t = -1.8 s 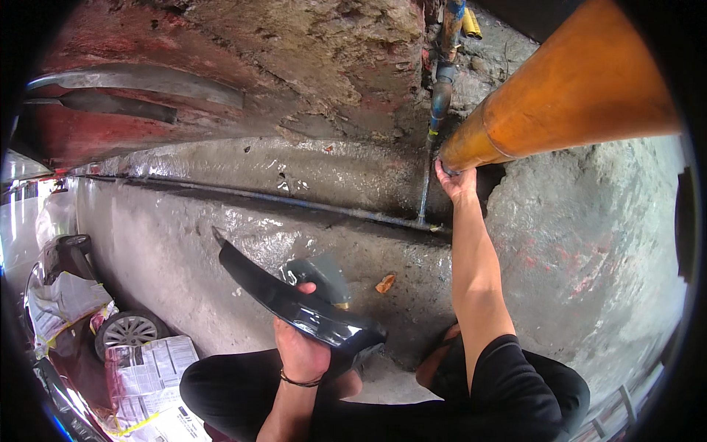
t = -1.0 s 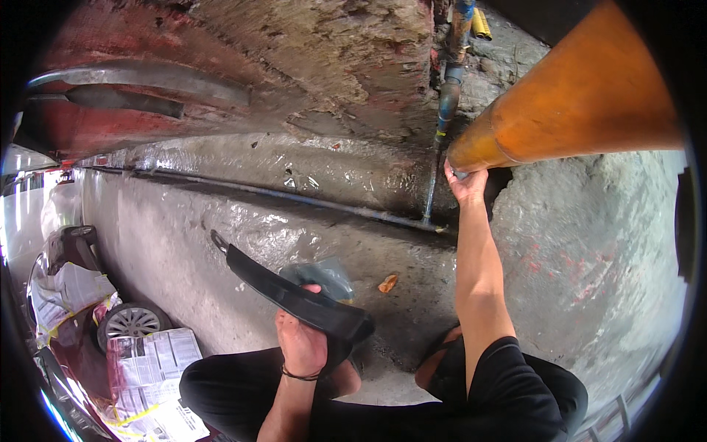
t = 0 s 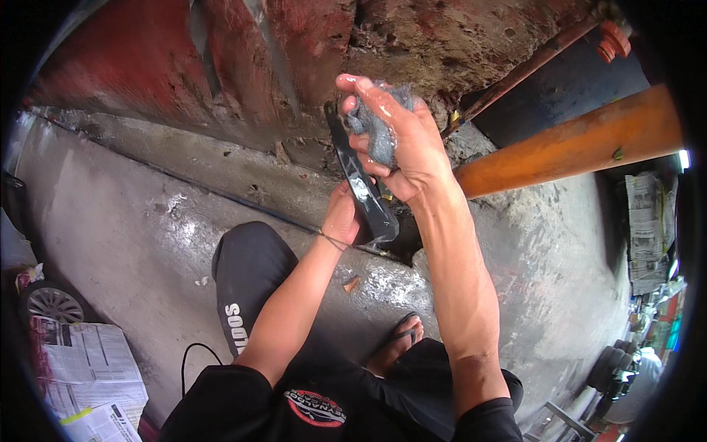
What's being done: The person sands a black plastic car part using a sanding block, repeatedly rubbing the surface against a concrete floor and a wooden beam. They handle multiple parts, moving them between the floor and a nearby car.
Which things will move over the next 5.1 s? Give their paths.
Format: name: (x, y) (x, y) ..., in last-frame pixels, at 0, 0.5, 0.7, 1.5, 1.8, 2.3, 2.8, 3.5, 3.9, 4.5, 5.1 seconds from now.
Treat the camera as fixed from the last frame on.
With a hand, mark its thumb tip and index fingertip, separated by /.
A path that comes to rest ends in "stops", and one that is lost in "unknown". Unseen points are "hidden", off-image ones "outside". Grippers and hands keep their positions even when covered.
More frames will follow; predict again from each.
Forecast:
glossy black mud flap: (365, 193) (375, 203) (357, 186) (222, 152) hidden hidden hidden hidden hidden hidden hidden
wet gray rag: (378, 127) (368, 161) (387, 200) (562, 407) outside outside outside hidden hidden hidden hidden
left hand: (364, 178)/(368, 177) (373, 182)/(379, 181) (351, 170)/(364, 172) (159, 81)/(200, 61) unknown
right hand: (364, 85)/(348, 91) (344, 93)/(349, 122) (372, 137)/(377, 170) (555, 414)/(557, 407) outside outside outside unknown

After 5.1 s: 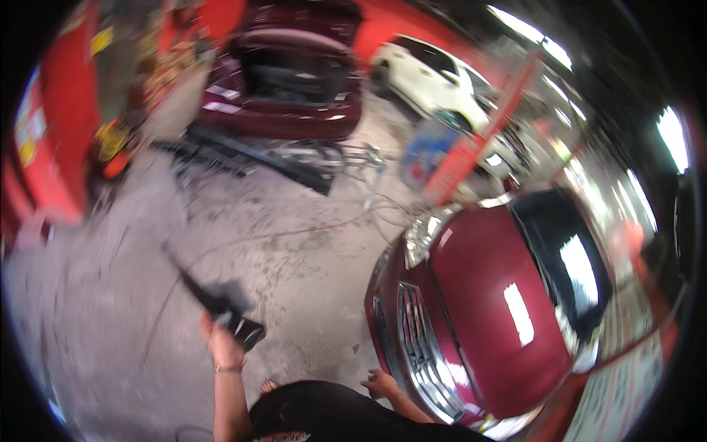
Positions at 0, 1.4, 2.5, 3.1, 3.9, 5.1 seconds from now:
glossy black mud flap: (226, 315) (328, 158) (406, 127) (430, 127) (428, 114) (424, 118)
wet gray rag: hidden (348, 201) hidden hidden (425, 129) (425, 135)
gray-green sandpaper piece: (232, 294) (331, 161) hidden (432, 122) (422, 113) (415, 120)
left hand: (220, 313)/(213, 301) (319, 162)/(322, 160) (404, 125)/(405, 125) (432, 122)/(433, 124) (425, 114)/(422, 116) (421, 122)/(420, 124)
right hand: (362, 387)/(371, 374) (343, 200)/(346, 196) (406, 141)/(409, 142) (429, 140)/(433, 141) (424, 127)/(421, 126) (425, 133)/(416, 134)

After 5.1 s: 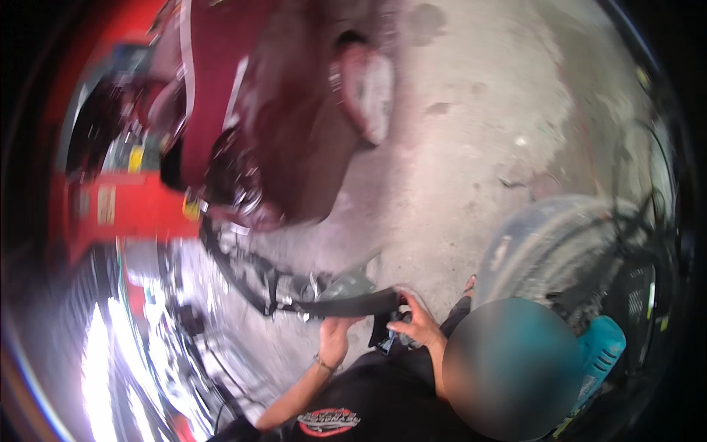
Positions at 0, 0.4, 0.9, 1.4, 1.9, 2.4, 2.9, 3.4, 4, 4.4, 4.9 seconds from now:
glossy black mud flap: (359, 306) (340, 304) (264, 314) (297, 280) (305, 282) (286, 272) (286, 272) (286, 272) hidden hidden hidden
dull gray-black mud flap: (273, 266) (273, 266) (273, 266) (273, 266) (273, 266) (279, 264) (255, 277) (203, 336) (202, 369) (204, 394) (216, 415)
wet gray rag: (403, 326) (370, 331) (289, 336) (308, 300) (311, 304) (291, 300) (272, 296) (218, 341) (207, 356) (208, 386) (218, 408)
gray-green sandpaper piece: (349, 284) (283, 347) (274, 396) (260, 390) (248, 380) (229, 364) (224, 341) (212, 352) (202, 361) (207, 386) (215, 405)
left hand: (349, 313)/(358, 307) (292, 355)/(294, 348) (277, 397)/(280, 393) (261, 392)/(264, 388) (248, 380)/(253, 378) (230, 365)/(232, 363) (226, 345)/(227, 341) (205, 338)/(210, 338) (207, 368)/(206, 366) (209, 393)/(209, 389) (220, 414)/(220, 411)
right hand: (391, 327)/(400, 292) (353, 323)/(360, 305) (274, 319)/(281, 323) (293, 287)/(311, 288) (299, 289)/(319, 296) (283, 269)/(296, 269) (263, 284)/(270, 282) (212, 338)/(215, 331) (201, 350)/(205, 355) (203, 383)/(210, 385) (212, 403)/(213, 402)

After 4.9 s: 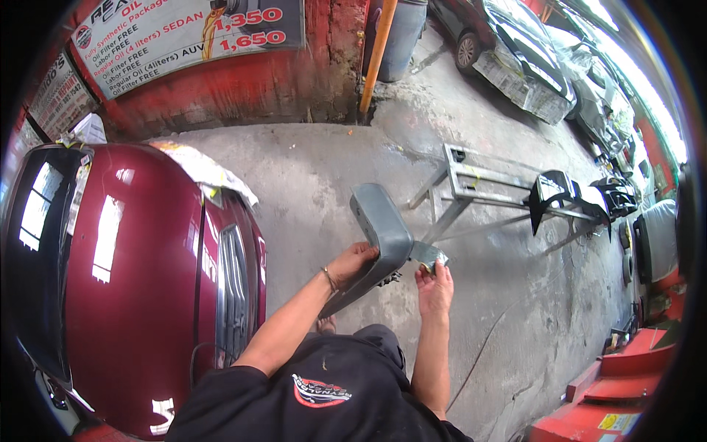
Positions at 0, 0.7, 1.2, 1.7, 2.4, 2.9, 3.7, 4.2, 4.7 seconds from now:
dull gray-black mud flap: (386, 238) (377, 87) (379, 56) (385, 60) (361, 84) (361, 96) (348, 107) (345, 113) (335, 99)
wet gray rag: (389, 277) (379, 120) (354, 72) (339, 45) (342, 69) (345, 84) hidden hidden (342, 107)
gray-green sandpaper piece: (428, 255) (400, 103) (392, 61) (381, 77) (371, 92) (370, 98) (365, 113) (362, 120) (365, 119)
left hand: (378, 246)/(385, 257) (371, 102)/(377, 109) (376, 70)/(374, 81) (340, 42)/(339, 42) (358, 82)/(354, 90) (344, 81)/(343, 83) (343, 107)/(341, 113) (338, 116)/(340, 118) (332, 102)/(335, 105)
right hand: (440, 261)/(438, 260) (405, 104)/(400, 100) (387, 59)/(385, 63) (394, 63)/(391, 65) (367, 88)/(370, 95) (366, 97)/(366, 100) (353, 107)/(352, 111) (365, 119)/(365, 119) (368, 115)/(366, 114)

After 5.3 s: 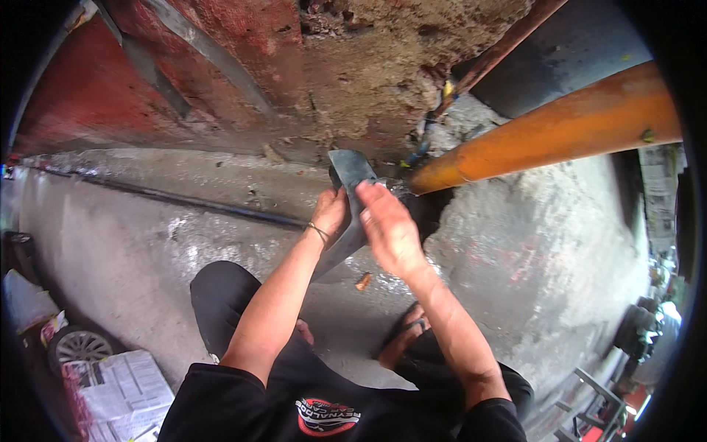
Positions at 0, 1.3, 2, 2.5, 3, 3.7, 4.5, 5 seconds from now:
dull gray-black mud flap: (353, 199) (408, 176) (368, 170) (373, 206) (370, 235) (382, 232) (337, 145) (316, 142)
gray-green sandpaper piece: (376, 183) (406, 184) (376, 173) (381, 151) (364, 177) (384, 169) (335, 169) (298, 170)
left hand: (344, 186)/(354, 192) (403, 194)/(413, 181) (369, 181)/(379, 165) (368, 185)/(359, 163) (375, 205)/(372, 188) (379, 200)/(373, 179) (343, 157)/(349, 145) (304, 144)/(313, 131)
right hand: (364, 217)/(363, 188) (345, 255)/(386, 204) (319, 250)/(371, 195) (379, 195)/(393, 145) (349, 198)/(392, 159) (374, 182)/(396, 147) (309, 175)/(337, 115) (267, 250)/(292, 183)

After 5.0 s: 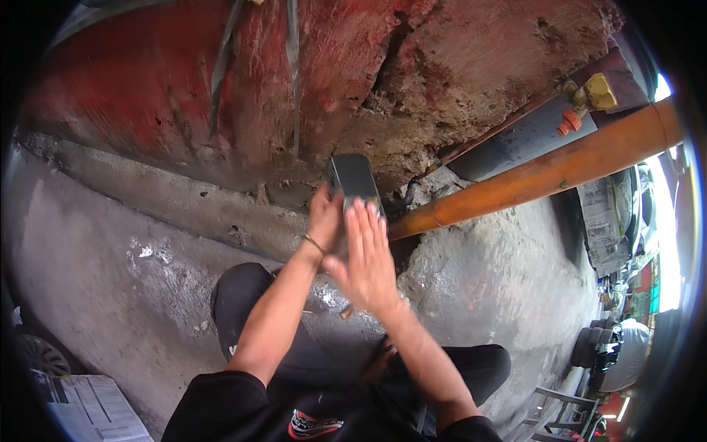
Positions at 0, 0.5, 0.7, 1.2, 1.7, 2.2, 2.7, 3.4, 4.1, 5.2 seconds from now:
dull gray-black mud flap: (355, 188) (364, 208) (363, 199) (360, 203) (374, 203) (383, 242) (375, 245) (354, 257) (336, 289) (364, 211)
gray-green sandpaper piece: (362, 203) (385, 214) (379, 166) (372, 187) (379, 224) hidden hidden (375, 254) (375, 249) (380, 232)
left hand: (347, 188)/(351, 180) (359, 190)/(366, 183) (369, 196)/(376, 184) (363, 200)/(368, 194) (374, 211)/(372, 202) (379, 211)/(373, 196) (374, 215)/(365, 199) (342, 236)/(345, 232) (326, 279)/(329, 269) (359, 208)/(362, 202)
right hand: (327, 259)/(355, 212) (349, 275)/(383, 221) (357, 212)/(389, 165) (345, 241)/(368, 191) (344, 274)/(371, 227) (381, 197)/(391, 174) (391, 198)/(385, 181) (386, 248)/(381, 242) (382, 242)/(384, 237) (366, 266)/(375, 232)

